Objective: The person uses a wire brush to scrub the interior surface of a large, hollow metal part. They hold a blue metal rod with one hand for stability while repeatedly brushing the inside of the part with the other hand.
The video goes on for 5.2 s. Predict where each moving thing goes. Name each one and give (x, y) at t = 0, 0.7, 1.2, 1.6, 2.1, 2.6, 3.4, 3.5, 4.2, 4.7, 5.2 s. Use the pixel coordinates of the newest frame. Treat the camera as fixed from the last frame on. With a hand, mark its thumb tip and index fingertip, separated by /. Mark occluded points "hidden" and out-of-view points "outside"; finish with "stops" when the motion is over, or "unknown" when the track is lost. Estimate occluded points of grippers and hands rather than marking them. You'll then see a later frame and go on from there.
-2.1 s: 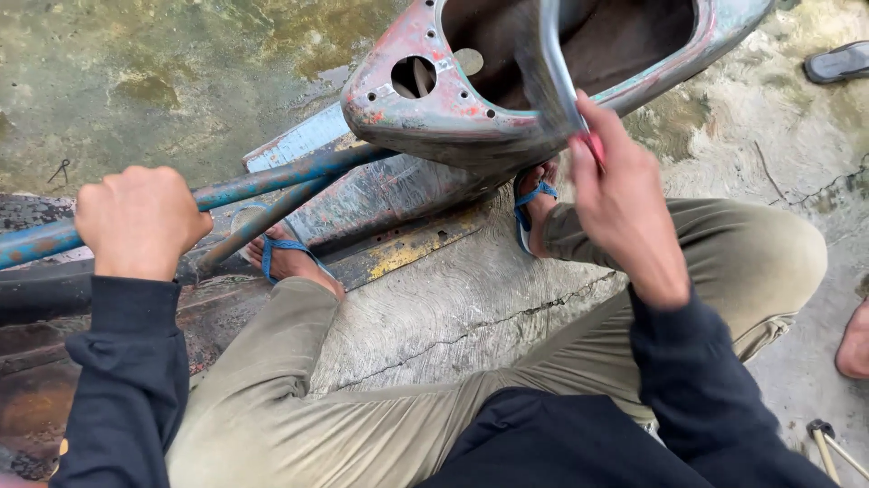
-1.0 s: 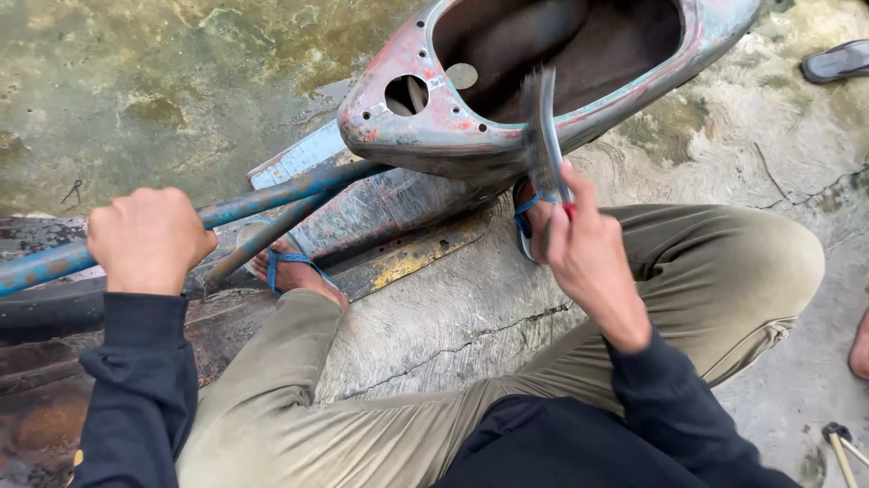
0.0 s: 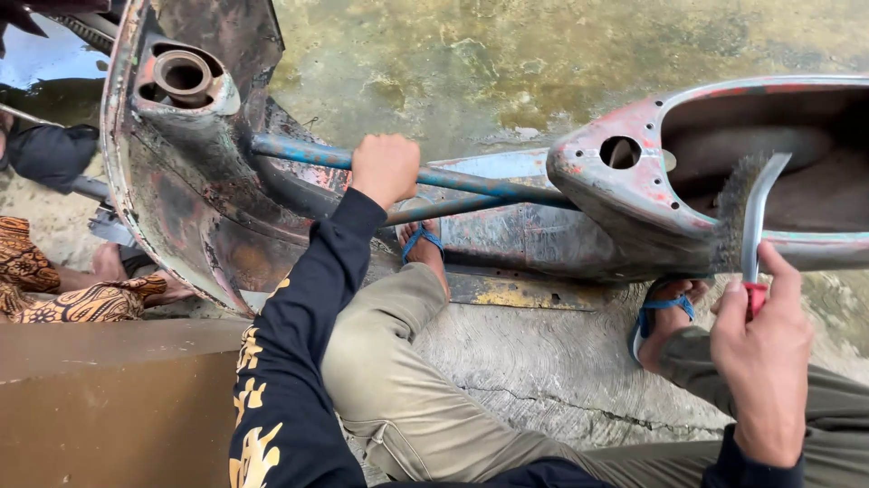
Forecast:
wire brush with red handle: (750, 258) (742, 254) (742, 254) (741, 250) (740, 252) (756, 270) (747, 210) (789, 221) (767, 229) (763, 198) (768, 234)
left hand: (399, 166)/(399, 173) (394, 171)/(396, 177) (396, 173)/(396, 178) (393, 174)/(396, 179) (395, 176)/(392, 181) (395, 176)/(392, 180) (400, 180)/(387, 182) (399, 181)/(389, 180) (396, 181)/(388, 180) (399, 183)/(385, 174) (396, 183)/(384, 183)
right hand: (739, 284)/(764, 245) (725, 289)/(758, 248) (718, 289)/(756, 246) (716, 287)/(757, 244) (711, 290)/(753, 246) (741, 315)/(769, 263) (741, 252)/(754, 214) (771, 266)/(787, 226) (753, 271)/(770, 234) (756, 245)/(766, 204) (756, 280)/(766, 233)

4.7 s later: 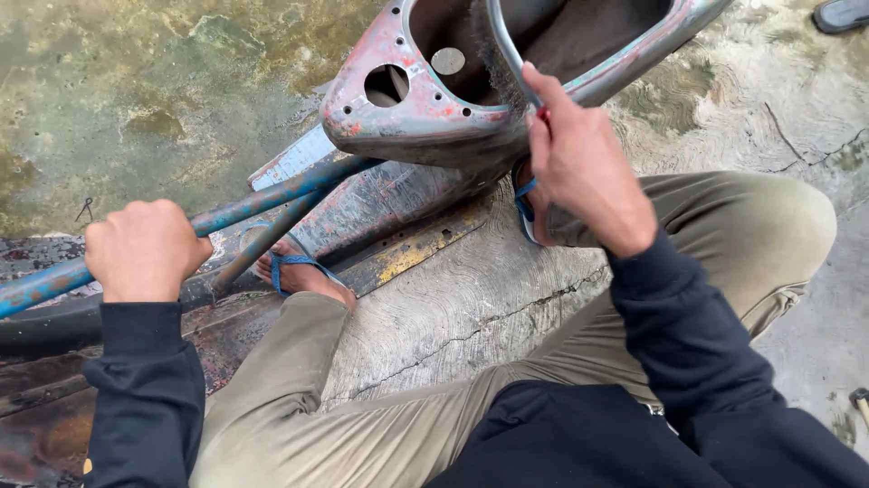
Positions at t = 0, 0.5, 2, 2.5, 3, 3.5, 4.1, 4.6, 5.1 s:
wire brush with red handle: (521, 75) (542, 109) (510, 101) (541, 97) (543, 122) (533, 155) (514, 85) (502, 57) (521, 83)
right hand: (539, 126)/(528, 78) (555, 160)/(542, 108) (523, 138)/(515, 89) (547, 137)/(543, 84) (548, 176)/(543, 123) (540, 191)/(538, 138) (525, 133)/(525, 69) (522, 119)/(517, 54) (537, 138)/(529, 71)

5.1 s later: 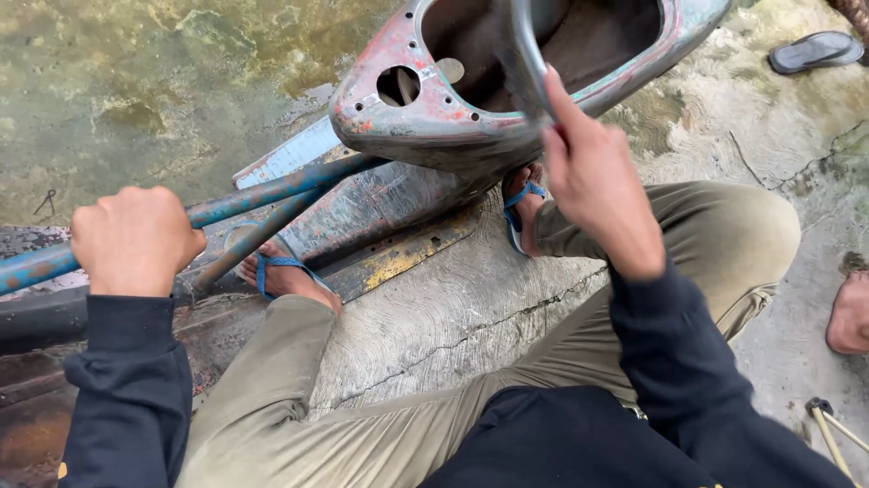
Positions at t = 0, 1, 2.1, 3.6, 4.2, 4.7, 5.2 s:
wire brush with red handle: (539, 84) (577, 123) (544, 83) (540, 122) (511, 123) (509, 92) (526, 70)
right hand: (552, 138)/(546, 73) (578, 177)/(577, 112) (560, 129)/(554, 69) (545, 180)/(546, 115) (520, 173)/(520, 112) (516, 160)/(525, 98) (535, 137)/(541, 72)

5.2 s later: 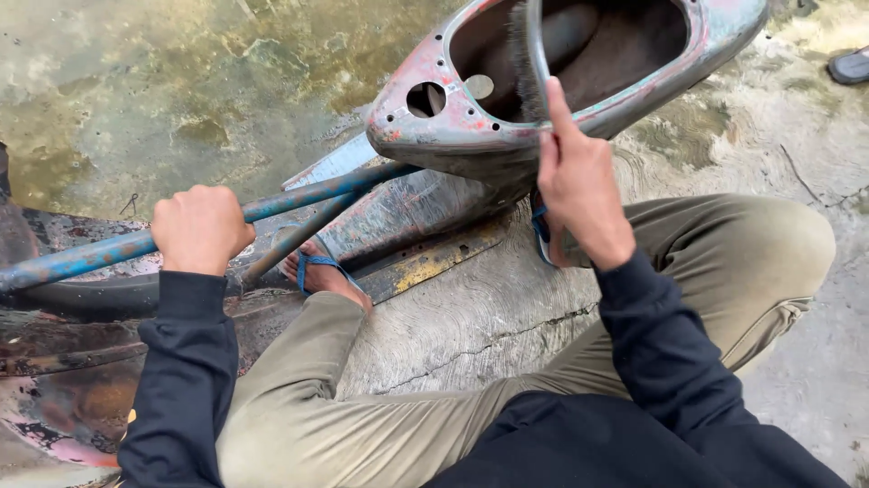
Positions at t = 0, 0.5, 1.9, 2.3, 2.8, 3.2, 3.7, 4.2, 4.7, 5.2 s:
wire brush with red handle: (542, 84) (566, 76) (587, 140) (546, 151) (556, 165) (566, 162) (556, 154) (541, 119) (541, 104) (558, 101)
right hand: (551, 145)/(556, 85) (565, 138)/(573, 77) (581, 185)/(594, 129) (557, 193)/(560, 137) (561, 199)/(565, 145) (570, 201)/(577, 147) (561, 196)/(570, 142) (549, 173)/(553, 116) (546, 155)/(556, 96) (561, 153)/(567, 91)

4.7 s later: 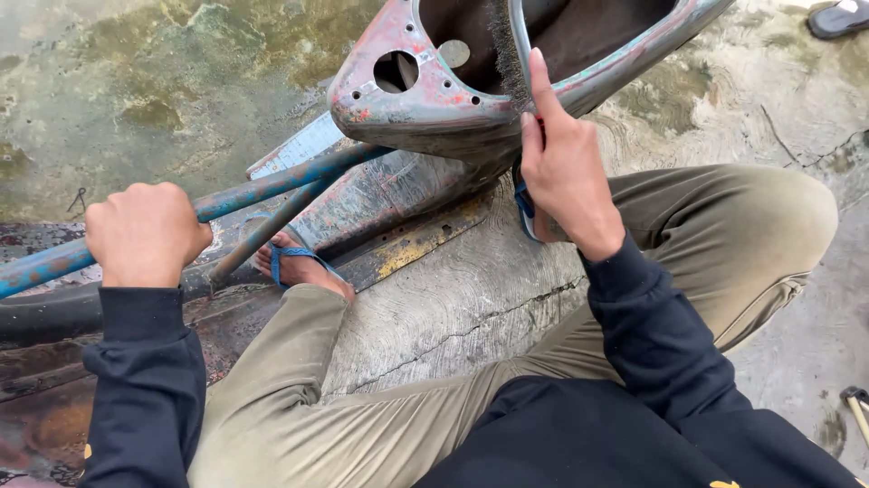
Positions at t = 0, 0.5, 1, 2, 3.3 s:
wire brush with red handle: (524, 68) (545, 64) (559, 76) (556, 103) (513, 37)
right hand: (532, 126)/(542, 57) (549, 125)/(555, 51) (558, 134)/(569, 61) (557, 166)/(567, 94) (527, 100)/(532, 25)

